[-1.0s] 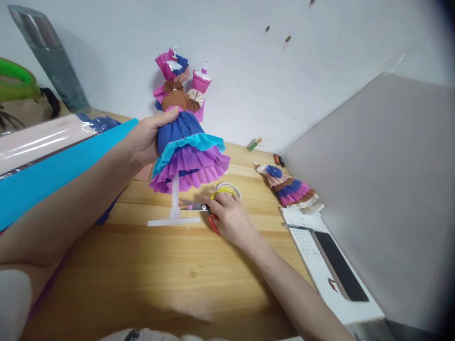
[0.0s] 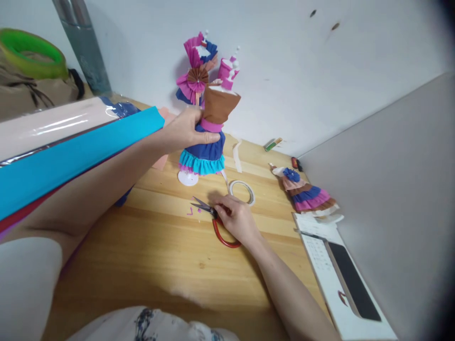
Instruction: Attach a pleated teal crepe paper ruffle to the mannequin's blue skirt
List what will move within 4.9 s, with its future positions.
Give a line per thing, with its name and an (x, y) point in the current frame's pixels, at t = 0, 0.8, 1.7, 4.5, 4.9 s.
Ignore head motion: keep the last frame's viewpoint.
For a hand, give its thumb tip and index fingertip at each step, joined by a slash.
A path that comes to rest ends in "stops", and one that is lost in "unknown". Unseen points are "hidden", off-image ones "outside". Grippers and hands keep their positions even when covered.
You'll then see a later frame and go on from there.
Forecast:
small mannequin in brown and blue ruffled paper dress: (208, 137) (213, 146) (207, 147) (179, 119) (178, 125)
left hand: (218, 138)/(217, 130) (217, 165)/(223, 140) (192, 173)/(193, 164) (181, 89)/(174, 101) (184, 92)/(181, 107)
right hand: (217, 204)/(211, 206) (204, 166)/(207, 156) (206, 173)/(209, 174) (218, 212)/(224, 208) (227, 225)/(222, 212)

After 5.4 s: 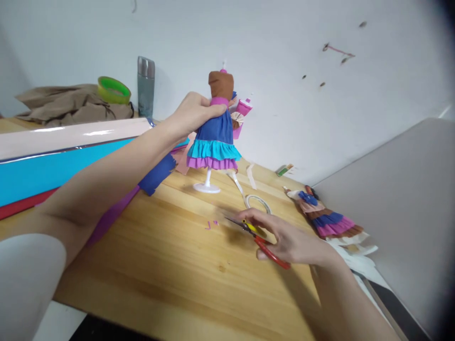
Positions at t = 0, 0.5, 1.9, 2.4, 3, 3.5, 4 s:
small mannequin in brown and blue ruffled paper dress: (216, 130) (233, 151) (240, 169) (241, 170) (240, 171) (225, 142) hidden
scissors with red and yellow handles: (255, 233) (237, 218) (235, 219) (233, 219) (234, 219) (234, 235) (237, 233)
left hand: (225, 109)/(212, 116) (244, 134)/(230, 133) (246, 155)/(246, 156) (246, 157)/(246, 159) (248, 158)/(246, 161) (241, 126)/(221, 132) unknown
right hand: (253, 251)/(236, 224) (227, 237)/(214, 212) (221, 232)/(226, 230) (219, 233)/(229, 232) (219, 235)/(238, 235) (235, 276)/(220, 236) (236, 251)/(224, 237)

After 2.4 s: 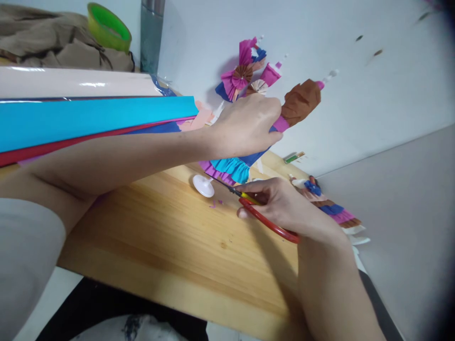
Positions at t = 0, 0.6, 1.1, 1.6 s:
small mannequin in brown and blue ruffled paper dress: (260, 148) (260, 149) (252, 108) hidden
scissors with red and yellow handles: (247, 200) (250, 200) (245, 216) (244, 213)
left hand: (271, 132)/(269, 135) (274, 133)/(269, 137) (277, 87)/(252, 91) unknown
right hand: (229, 213)/(237, 213) (231, 215)/(249, 216) (243, 256)/(226, 215) (241, 230)/(229, 216)

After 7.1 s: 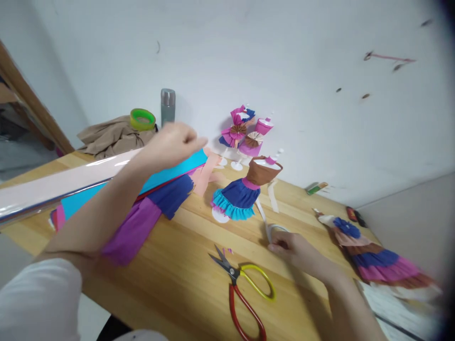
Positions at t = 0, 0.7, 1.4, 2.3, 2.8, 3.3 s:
white tape roll: (278, 235) (280, 235) (278, 234) (321, 282) (314, 283) (307, 283)
stack of teal, magenta and red crepe paper: (153, 183) (149, 171) (131, 188) (130, 188) (136, 188) (136, 188)
left hand: (201, 148)/(195, 147) (168, 158)/(165, 160) (209, 175)/(202, 175) (202, 174)/(199, 177) (208, 178)/(208, 182) (212, 185)/(209, 186)
right hand: (267, 244)/(279, 251) (269, 245)/(278, 251) (268, 239)/(278, 245) (308, 294)/(309, 297) unknown

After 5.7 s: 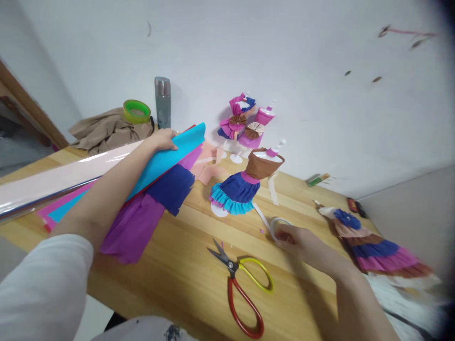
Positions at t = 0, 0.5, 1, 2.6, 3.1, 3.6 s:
stack of teal, magenta and red crepe paper: (148, 173) (142, 184) (142, 184) (142, 184) (142, 184) (135, 187)
plastic-wrapped pack of pale pink crepe paper: (75, 177) (84, 160) (91, 147) (123, 156) (96, 169) (96, 169)
brown and dark blue crepe paper sheets: hidden hidden (120, 177) (120, 177) (120, 177) (106, 176)

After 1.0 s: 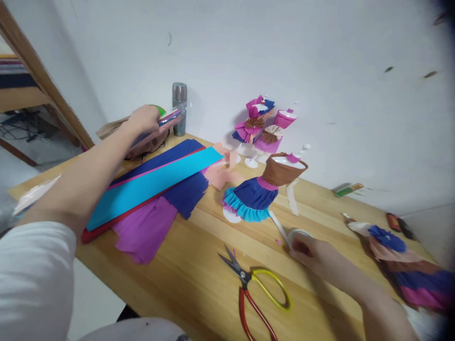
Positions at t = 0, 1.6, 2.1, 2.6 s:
plastic-wrapped pack of pale pink crepe paper: (114, 147) (141, 156) (117, 168) (117, 168)
brown and dark blue crepe paper sheets: (156, 162) (156, 162) (156, 162) (126, 174)
left hand: (160, 129)/(156, 125) (149, 165)/(143, 168) (82, 212)/(72, 215) (79, 192)/(74, 185)

